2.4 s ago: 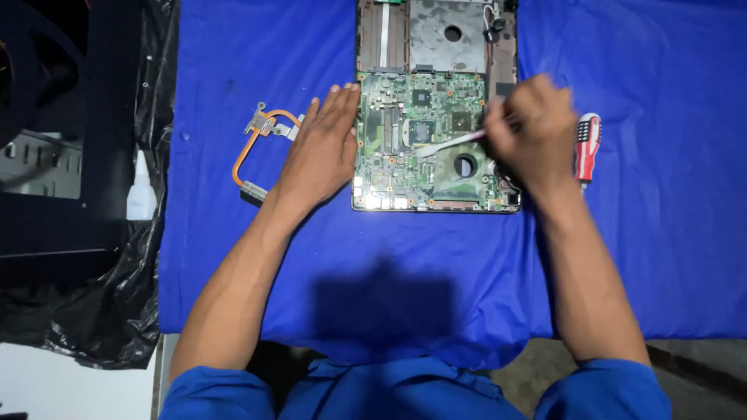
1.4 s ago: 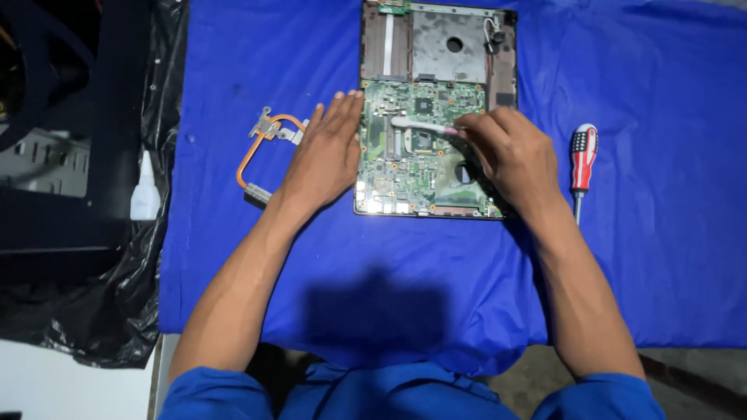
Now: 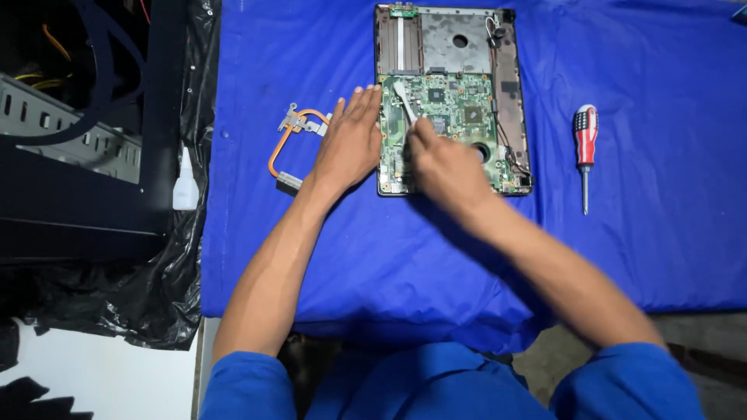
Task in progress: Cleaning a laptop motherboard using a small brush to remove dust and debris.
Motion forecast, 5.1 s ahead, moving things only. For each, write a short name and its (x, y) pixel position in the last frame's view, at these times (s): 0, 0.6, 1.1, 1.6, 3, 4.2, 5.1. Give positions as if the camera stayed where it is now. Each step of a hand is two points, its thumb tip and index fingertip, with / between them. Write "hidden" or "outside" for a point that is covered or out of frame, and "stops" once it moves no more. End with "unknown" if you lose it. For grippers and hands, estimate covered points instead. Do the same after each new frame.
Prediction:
white and pink toothbrush: (412, 118) (447, 77) (483, 83) (482, 105) (497, 109) (482, 135) (472, 149)
right hand: (422, 153)/(412, 138) (482, 80)/(461, 70) (511, 97)/(498, 85) (501, 107)/(498, 102) (515, 96)/(525, 105) (502, 102)/(516, 110) (488, 117)/(504, 126)

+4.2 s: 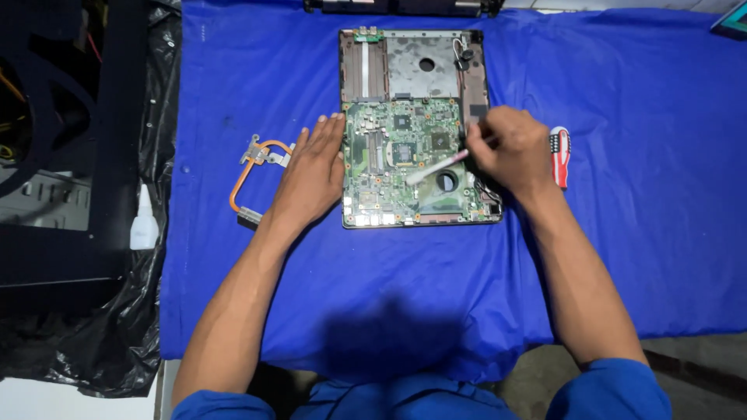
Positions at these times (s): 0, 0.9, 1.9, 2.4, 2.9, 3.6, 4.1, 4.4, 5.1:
white and pink toothbrush: (452, 161) (442, 177) (460, 161) (440, 161) (492, 126) (491, 130) (479, 141) (476, 141) (485, 146)
right hand: (470, 127)/(485, 135) (456, 143)/(473, 152) (477, 124)/(494, 134) (459, 131)/(478, 147) (515, 99)/(533, 117) (506, 109)/(528, 125) (492, 120)/(514, 132) (482, 126)/(521, 140) (502, 117)/(524, 136)

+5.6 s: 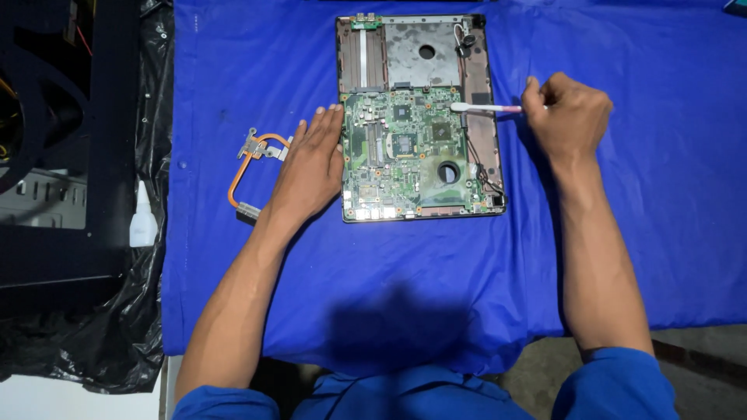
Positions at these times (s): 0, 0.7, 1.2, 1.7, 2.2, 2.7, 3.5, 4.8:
white and pink toothbrush: (498, 108) (482, 83) (337, 116) (332, 119) (327, 125) (329, 118) (307, 179) (341, 190)
left hand: (336, 150)/(341, 108) (337, 145)/(340, 107) (347, 143)/(357, 146) (313, 127)/(318, 125) (300, 132)/(310, 134) (309, 127)/(317, 127) (282, 178)/(277, 193) (320, 187)/(320, 195)
right hand: (534, 80)/(546, 100) (518, 84)/(522, 93) (384, 190)/(384, 165) (452, 123)/(476, 76) (453, 120)/(475, 81) (451, 118)/(471, 82) (452, 121)/(469, 85) (446, 121)/(462, 86)

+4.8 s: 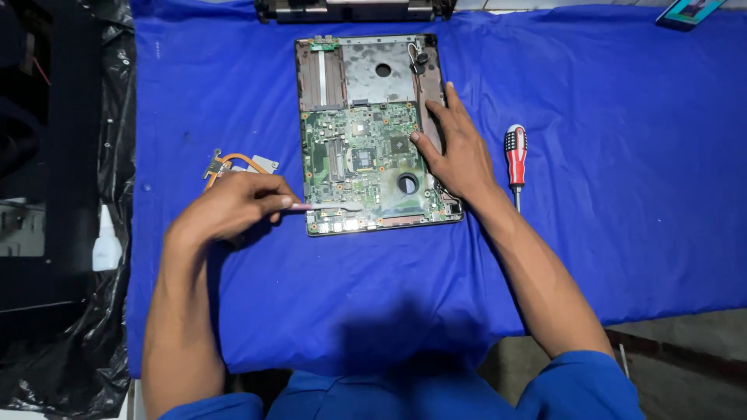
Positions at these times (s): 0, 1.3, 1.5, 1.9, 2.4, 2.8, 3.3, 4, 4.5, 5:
white and pink toothbrush: (313, 207) (311, 202) (314, 201) (316, 198) (310, 200) (323, 202) (331, 208) (329, 216) (328, 218) (341, 219)
left hand: (292, 205)/(293, 212) (291, 199)/(295, 203) (292, 199)/(294, 201) (292, 197)/(290, 198) (296, 199)/(285, 197) (309, 206)/(296, 204) (321, 209)/(293, 214) (318, 219)/(289, 230) (321, 221)/(285, 232) (328, 222)/(301, 222)

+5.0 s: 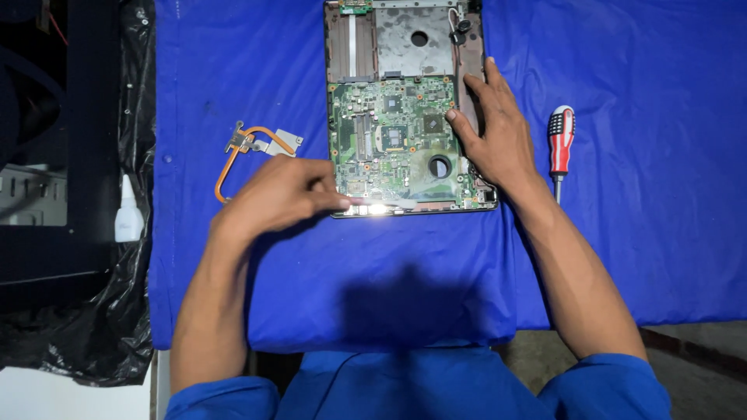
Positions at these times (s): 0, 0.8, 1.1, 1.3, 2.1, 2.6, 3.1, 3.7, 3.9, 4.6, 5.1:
white and pink toothbrush: (363, 202) (344, 165) (354, 184) (351, 172) (361, 178) (357, 173) (370, 178) (359, 163) (346, 161) (321, 168) (328, 165)
left hand: (349, 204)/(321, 203) (327, 168)/(307, 172) (336, 184)/(315, 187) (336, 176)/(317, 174) (345, 184)/(319, 188) (340, 176)/(318, 180) (357, 183)/(334, 188) (346, 168)/(318, 173) (331, 165)/(309, 169) (304, 170)/(281, 178) (307, 165)/(291, 172)

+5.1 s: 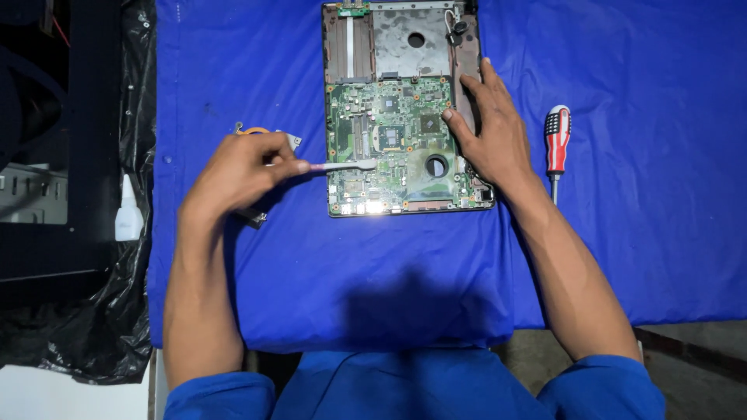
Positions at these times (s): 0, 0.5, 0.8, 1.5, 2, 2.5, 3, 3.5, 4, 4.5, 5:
white and pink toothbrush: (327, 167) (318, 138) (316, 147) (299, 170) (319, 178) (319, 177) (319, 178) (338, 187) (309, 179) (311, 176) (333, 180)
left hand: (306, 167)/(290, 174) (297, 142)/(282, 151) (295, 150)/(276, 164) (280, 174)/(254, 190) (298, 179)/(276, 190) (298, 179)/(281, 186) (299, 182)/(279, 186) (323, 191)/(301, 195) (291, 184)/(271, 194) (291, 179)/(274, 188) (316, 183)/(295, 193)

